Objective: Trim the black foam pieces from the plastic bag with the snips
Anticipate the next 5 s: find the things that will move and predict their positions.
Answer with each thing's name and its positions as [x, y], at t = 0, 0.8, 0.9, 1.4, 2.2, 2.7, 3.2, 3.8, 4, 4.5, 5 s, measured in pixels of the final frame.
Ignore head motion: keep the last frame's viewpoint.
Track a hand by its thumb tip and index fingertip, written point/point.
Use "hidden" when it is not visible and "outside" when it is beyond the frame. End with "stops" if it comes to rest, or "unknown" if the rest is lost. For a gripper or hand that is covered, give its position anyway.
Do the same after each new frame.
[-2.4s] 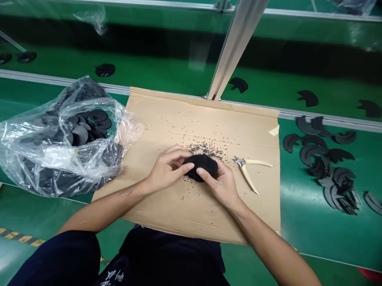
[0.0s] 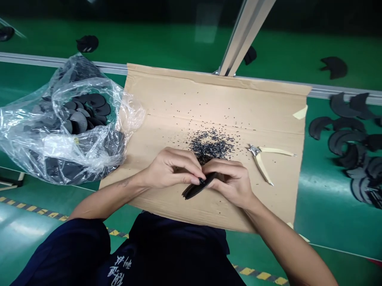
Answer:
cream-handled snips: [259, 154] [259, 154] [255, 153] [222, 161] [222, 161] [235, 159] [231, 166] [222, 168] [221, 169] [225, 161] [236, 149]
round black foam assembly: [199, 185] [187, 158] [186, 156] [194, 157] [193, 162] [199, 157] [202, 167] [202, 169] [201, 169] [200, 162] [156, 32]
left hand: [204, 182]/[208, 182] [200, 157]/[212, 150] [199, 157]/[210, 148] [198, 159]/[208, 149] [197, 164]/[208, 153] [199, 162]/[198, 150] [198, 162]/[209, 157] [200, 167]/[212, 157] [200, 168]/[212, 158] [200, 171]/[206, 158] [151, 46]/[149, 41]
right hand: [204, 186]/[201, 178] [260, 167]/[272, 146] [252, 164]/[255, 146] [213, 170]/[213, 146] [216, 162]/[219, 150] [213, 165]/[218, 151] [226, 165]/[222, 154] [220, 165]/[218, 151] [220, 165]/[218, 151] [223, 163]/[221, 157] [239, 148]/[241, 140]

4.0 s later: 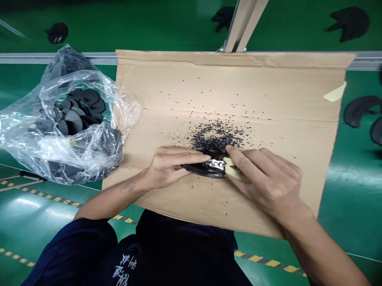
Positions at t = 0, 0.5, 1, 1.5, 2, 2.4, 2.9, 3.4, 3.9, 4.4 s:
cream-handled snips: [228, 167] [234, 159] [251, 143] [279, 137] [238, 191] [270, 154] [274, 147] [276, 148] [268, 152] [257, 153]
round black foam assembly: [203, 169] [200, 162] outside [96, 2] stops
notched black foam piece: [223, 17] [223, 17] [223, 17] [224, 16] [206, 181] [232, 156] [239, 149] [239, 149] [236, 157] [224, 151]
black foam disc: hidden hidden hidden hidden hidden hidden [105, 109] [91, 109] [220, 155] [206, 152]
left hand: [202, 168]/[215, 157] [200, 172]/[209, 157] [139, 24]/[138, 19] [211, 22]/[216, 18] [179, 161]/[180, 161] [109, 102]/[104, 90] [94, 115]/[106, 101] [99, 104]/[101, 101] [219, 164]/[229, 147] [207, 148]/[196, 145]
right hand: [226, 162]/[224, 147] [230, 161]/[227, 153] [250, 143]/[252, 133] [285, 139]/[271, 130] [229, 178]/[215, 177] [242, 149]/[254, 161] [247, 143]/[260, 157] [247, 142]/[252, 149] [240, 154]/[241, 149] [226, 153]/[233, 151]

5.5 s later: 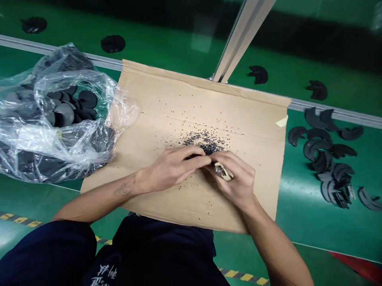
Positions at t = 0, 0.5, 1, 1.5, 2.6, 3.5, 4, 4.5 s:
cream-handled snips: [223, 171] [226, 181] [225, 183] [230, 184] [237, 186] [229, 205] [236, 180] [287, 164]
notched black foam piece: [206, 159] [200, 169] [200, 167] [200, 167] [203, 170] [201, 175] [198, 168] [187, 149]
black foam disc: [195, 158] [192, 167] [191, 166] [191, 166] [193, 167] [196, 167] [193, 167] hidden
left hand: [198, 162]/[211, 158] [202, 170]/[211, 160] [204, 175]/[204, 165] [200, 168]/[210, 157] [201, 171]/[210, 151] [197, 186]/[198, 192] [201, 172]/[201, 161] [192, 142]/[191, 130]
right hand: [209, 165]/[208, 159] [209, 171]/[206, 167] [203, 172]/[205, 171] [213, 172]/[207, 168] [213, 174]/[210, 170] [214, 178]/[211, 172] [213, 170]/[209, 167] [267, 159]/[271, 169]

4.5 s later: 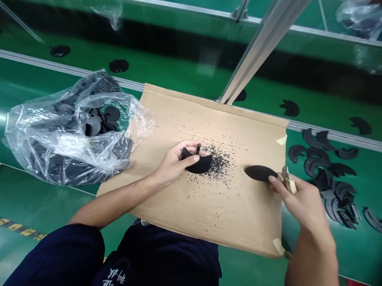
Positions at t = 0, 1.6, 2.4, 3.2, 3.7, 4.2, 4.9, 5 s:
cream-handled snips: [288, 180] [263, 162] [265, 168] [244, 175] [245, 172] [250, 181] [233, 188] [232, 191]
notched black foam piece: [197, 162] [116, 68] stops
curved black foam layer: [261, 173] [234, 157] [238, 163] [218, 183] [222, 182] [215, 173] [208, 179] [207, 181]
notched black foam piece: [241, 95] [241, 95] hidden [217, 168] [213, 177] [210, 169] [205, 177] [205, 178]
left hand: [202, 156]/[200, 146] [127, 122]/[116, 120] unknown
right hand: [269, 175]/[274, 185] [239, 157]/[243, 157] [246, 160]/[243, 159] [226, 180]/[223, 174] [230, 178]/[225, 171] [224, 173]/[228, 171] [215, 180]/[215, 177] [215, 181]/[216, 177]

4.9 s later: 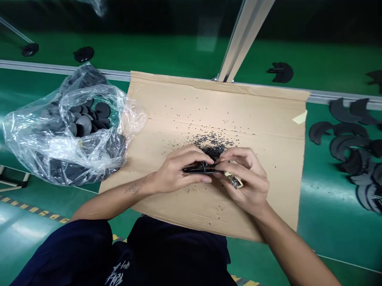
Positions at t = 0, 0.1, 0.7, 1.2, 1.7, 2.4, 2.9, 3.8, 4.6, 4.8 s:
cream-handled snips: [233, 180] [233, 183] [234, 177] [235, 184] [233, 186] [233, 187] [235, 182] [239, 169] [224, 169] [223, 169]
left hand: [213, 179]/[214, 165] [213, 179]/[214, 167] [211, 176]/[215, 165] [209, 176]/[218, 159] [207, 176]/[215, 166] [209, 177]/[213, 167] [209, 186]/[212, 164] [208, 178]/[217, 163] [205, 175]/[218, 162] [205, 175]/[218, 162]
right hand: [214, 172]/[212, 168] [214, 173]/[213, 168] [211, 174]/[214, 166] [215, 175]/[211, 169] [214, 176]/[210, 172] [213, 176]/[210, 173] [211, 174]/[210, 173] [213, 168]/[216, 167] [218, 162]/[216, 162] [218, 161]/[216, 161]

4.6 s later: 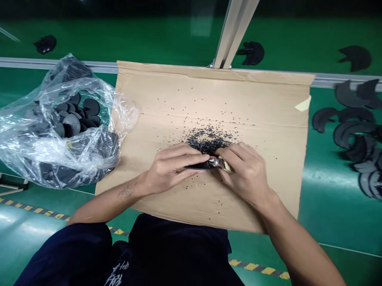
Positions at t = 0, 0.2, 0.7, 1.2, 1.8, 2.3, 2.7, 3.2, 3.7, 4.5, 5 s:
cream-handled snips: [223, 164] [222, 164] [224, 165] [217, 181] [225, 165] [223, 168] [232, 159] [233, 153] [249, 139] [231, 163] [258, 147]
curved black foam layer: [199, 166] [199, 166] [199, 168] [206, 161] [205, 172] [207, 173] [202, 156] [155, 37] [122, 34] stops
notched black foam piece: [198, 164] [198, 165] [199, 166] [205, 159] [204, 168] [206, 170] [202, 154] [155, 37] [122, 34] stops
notched black foam piece: [252, 53] [252, 53] [252, 53] [252, 53] [252, 53] [252, 53] [252, 53] [252, 53] [252, 53] [206, 160] [230, 150]
left hand: [203, 171]/[216, 157] [203, 171]/[216, 157] [202, 171]/[212, 158] [196, 158]/[208, 154] [196, 163]/[209, 160] [200, 169]/[212, 163] [195, 157]/[200, 143] [156, 40]/[158, 39] [239, 39]/[233, 35] [146, 128]/[148, 131] [90, 115]/[94, 97]
right hand: [217, 156]/[214, 156] [217, 156]/[215, 155] [219, 153]/[221, 160] [213, 162]/[210, 167] [221, 153]/[219, 155] [218, 152]/[224, 160] [227, 151]/[224, 156] [235, 151]/[233, 148] [253, 142]/[239, 132] [214, 159]/[216, 157] [231, 144]/[232, 142]

